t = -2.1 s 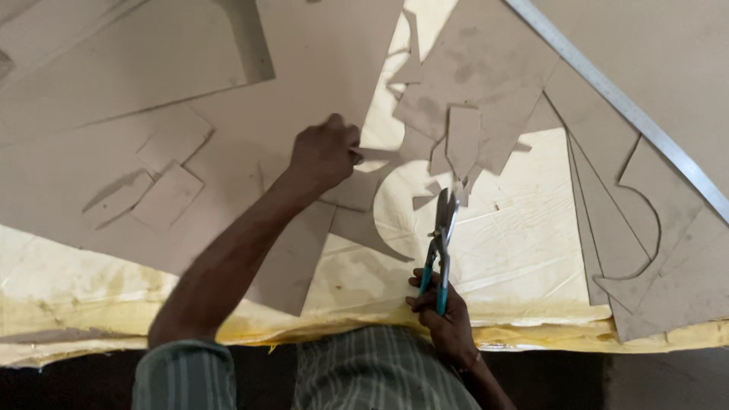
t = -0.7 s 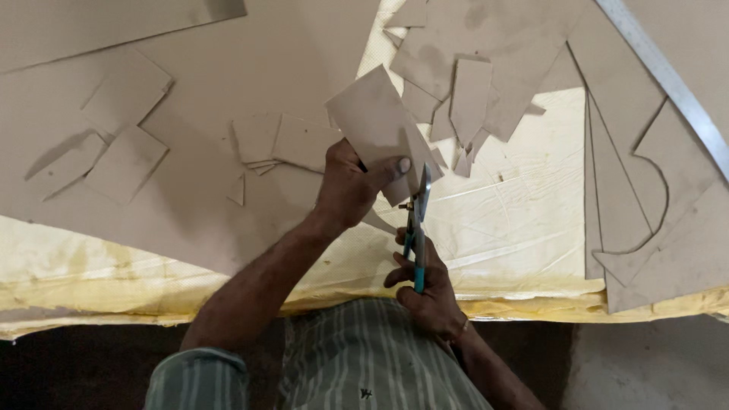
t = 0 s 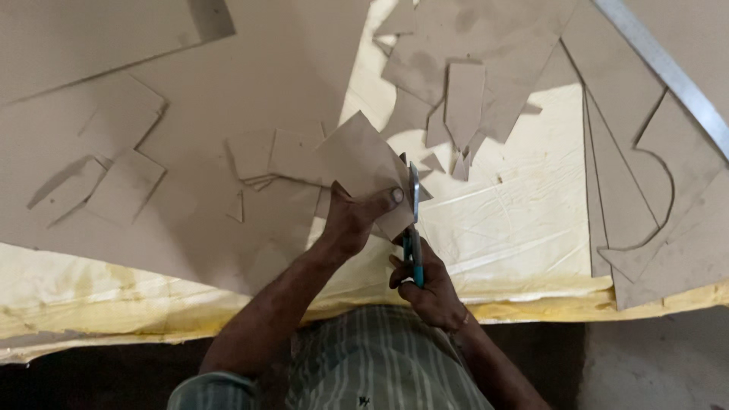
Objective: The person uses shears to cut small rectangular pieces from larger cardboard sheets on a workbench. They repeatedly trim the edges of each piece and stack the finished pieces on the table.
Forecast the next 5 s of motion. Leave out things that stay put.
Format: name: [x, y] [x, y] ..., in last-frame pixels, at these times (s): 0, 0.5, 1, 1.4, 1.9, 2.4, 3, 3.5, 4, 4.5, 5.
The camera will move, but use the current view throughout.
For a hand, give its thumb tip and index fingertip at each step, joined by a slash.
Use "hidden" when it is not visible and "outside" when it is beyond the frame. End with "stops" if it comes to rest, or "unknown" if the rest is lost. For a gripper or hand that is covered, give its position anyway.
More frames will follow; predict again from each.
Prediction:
teal-handled metal shears: [411, 223] [417, 211] [415, 214] [416, 218] [418, 221] [415, 217] [414, 231] [439, 224] [435, 223] [419, 216] [403, 217]
small rectangular cardboard piece: [364, 171] [324, 155] [311, 120] [355, 125] [367, 136] [366, 136] [369, 176] [421, 93] [453, 96] stops
small rectangular cardboard piece: [298, 156] [298, 156] [298, 156] [298, 156] [298, 156] [298, 156] [298, 156] [298, 156] [292, 167] [299, 112] [342, 146]
left hand: [397, 193]/[397, 185] [355, 172]/[358, 162] [338, 140]/[342, 138] [375, 146]/[383, 139] [390, 161]/[395, 156] [395, 170]/[395, 168] [395, 210]/[397, 208] [433, 134]/[422, 127] [302, 172]/[323, 134] [298, 104]/[303, 104] [369, 147]/[349, 130]
right hand: [407, 286]/[393, 263] [415, 279]/[405, 273] [414, 289]/[402, 285] [414, 294]/[403, 291] [413, 302]/[397, 294] [404, 266]/[400, 266] [404, 279]/[396, 272] [416, 296]/[407, 290] [418, 293]/[410, 291] [413, 289]/[403, 285] [404, 293]/[393, 288]

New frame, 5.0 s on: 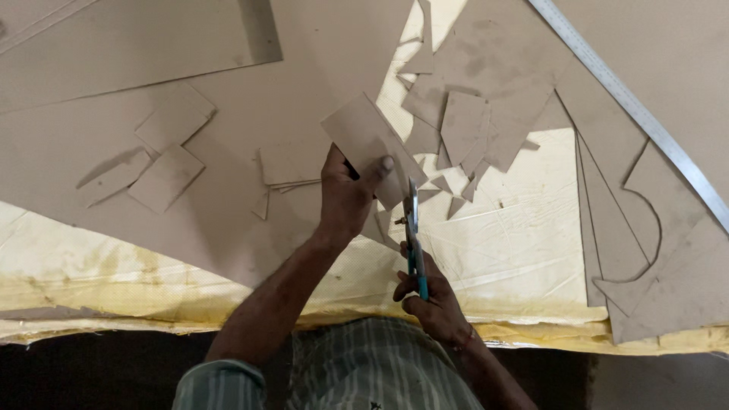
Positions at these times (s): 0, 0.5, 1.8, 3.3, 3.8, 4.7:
small rectangular cardboard piece: [372, 149] [376, 153] [381, 181] [385, 142] [388, 148] [384, 167]
left hand: [391, 159]/[373, 146] [396, 178]/[374, 155] [400, 215]/[401, 203] [394, 161]/[387, 152] [397, 173]/[390, 158] [402, 191]/[400, 189]
right hand: [408, 305]/[398, 299] [408, 303]/[390, 270] [405, 297]/[395, 266] [412, 309]/[395, 289] [412, 317]/[399, 291] [406, 302]/[396, 261]

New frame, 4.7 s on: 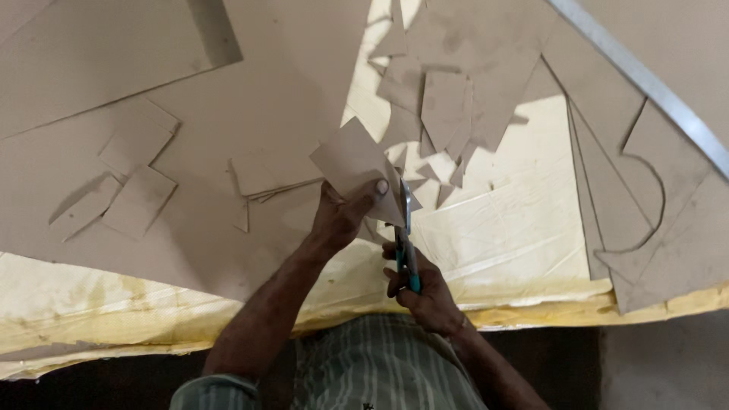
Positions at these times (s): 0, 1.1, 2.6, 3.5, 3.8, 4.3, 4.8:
teal-handled metal shears: [404, 233] [387, 243] [404, 227] [406, 221] [406, 226] [404, 216] [396, 209]
small rectangular cardboard piece: [358, 169] [356, 197] [444, 110] stops
small rectangular cardboard piece: [276, 171] [276, 171] [259, 155] [345, 150] [348, 153] [346, 151] [345, 165]
left hand: [384, 187]/[384, 183] [376, 211]/[364, 203] [273, 153]/[260, 151] [364, 157]/[353, 148] [369, 163]/[358, 155] [383, 165]/[388, 163] [379, 178]/[378, 173]
right hand: [404, 296]/[389, 256] [385, 304]/[376, 296] [402, 302]/[391, 286] [409, 297]/[388, 267] [407, 287]/[393, 274] [394, 269]/[391, 265] [395, 265]/[391, 258]

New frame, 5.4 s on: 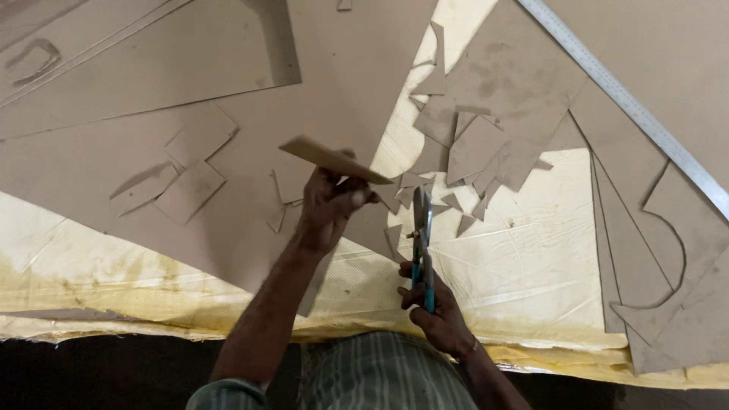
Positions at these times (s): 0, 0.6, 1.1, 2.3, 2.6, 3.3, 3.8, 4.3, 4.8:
teal-handled metal shears: [421, 245] [420, 247] [419, 255] [413, 243] [436, 249] [415, 246] [411, 241] [420, 243] [424, 249]
small rectangular cardboard piece: [334, 161] [375, 159] [373, 169] [377, 171] [463, 135] [465, 143] stops
small rectangular cardboard piece: [296, 182] [296, 182] [296, 182] [296, 182] [296, 182] [301, 156] [361, 165] [374, 172] [383, 169]
left hand: [358, 195]/[352, 161] [390, 181]/[396, 184] [394, 195]/[397, 194] [398, 185]/[399, 192] [449, 148]/[427, 156] [309, 171]/[299, 169] [377, 176]/[383, 177] [397, 188]/[400, 188] [404, 193]/[408, 195]
right hand: [418, 314]/[409, 305] [417, 321]/[405, 314] [415, 328]/[403, 318] [407, 301]/[401, 293] [416, 318]/[410, 313] [411, 318]/[403, 311] [415, 316]/[405, 296] [416, 322]/[401, 310] [418, 328]/[399, 301]

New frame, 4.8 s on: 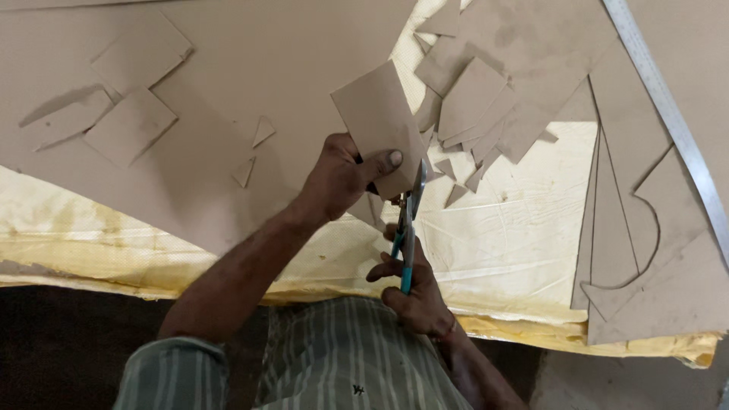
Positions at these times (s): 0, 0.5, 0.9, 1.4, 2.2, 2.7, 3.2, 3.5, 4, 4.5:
teal-handled metal shears: [409, 216] [406, 210] [405, 217] [410, 207] [401, 215] [405, 220] [408, 214] [400, 225] [385, 211] [510, 245]
small rectangular cardboard piece: [379, 128] [372, 132] [375, 164] [317, 129] [369, 115] [376, 124] [383, 139] [372, 157] [336, 128] [456, 121]
left hand: [397, 154]/[400, 156] [394, 170]/[396, 172] [393, 190]/[390, 194] [338, 154]/[354, 133] [377, 135]/[389, 141] [391, 153]/[396, 158] [401, 168]/[402, 177] [390, 185]/[388, 196] [356, 149]/[347, 167] [451, 154]/[436, 115]
right hand: [393, 297]/[377, 269] [384, 260]/[381, 252] [382, 258]/[381, 247] [393, 276]/[381, 266] [390, 291]/[374, 279] [395, 286]/[381, 256] [385, 264]/[377, 260] [380, 273]/[372, 252] [382, 284]/[372, 268] [467, 293]/[468, 283]

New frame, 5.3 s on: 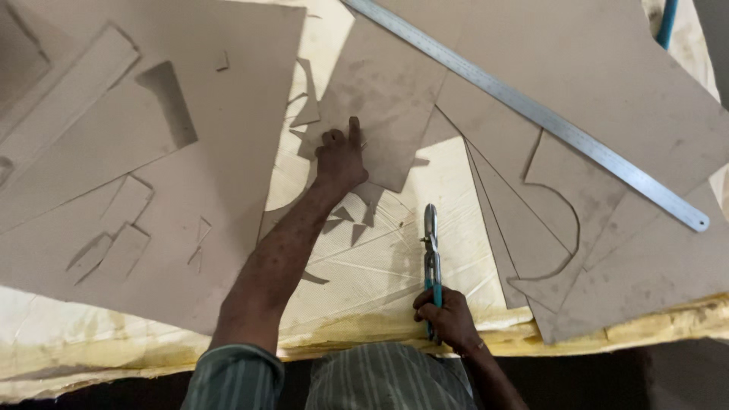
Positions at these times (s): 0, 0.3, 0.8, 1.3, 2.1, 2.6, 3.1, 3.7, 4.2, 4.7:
teal-handled metal shears: [432, 260] [422, 253] [403, 243] [403, 243] hidden hidden hidden hidden hidden hidden
stack of tapered cardboard pieces: [351, 134] [290, 147] [283, 311] [210, 297] [250, 269] [276, 271] [277, 267] [279, 265] [95, 214] [123, 203]
bundle of long cardboard strips: [57, 108] [57, 108] [57, 108] [57, 108] [57, 108] outside outside outside [107, 174] [86, 183]
left hand: [360, 164]/[352, 109] [281, 134]/[271, 89] [264, 287]/[268, 266] [204, 275]/[220, 264] outside [40, 170]/[17, 160] [40, 171]/[16, 155] [51, 183]/[25, 169] [78, 217]/[88, 207] [52, 223]/[75, 221]
right hand: [423, 308]/[419, 306] [426, 303]/[433, 303] [348, 317]/[345, 272] [234, 323]/[240, 290] [255, 281]/[266, 252] [278, 280]/[295, 251] [281, 272]/[295, 243] [282, 271]/[298, 245] [98, 221]/[119, 203] [124, 211]/[141, 196]

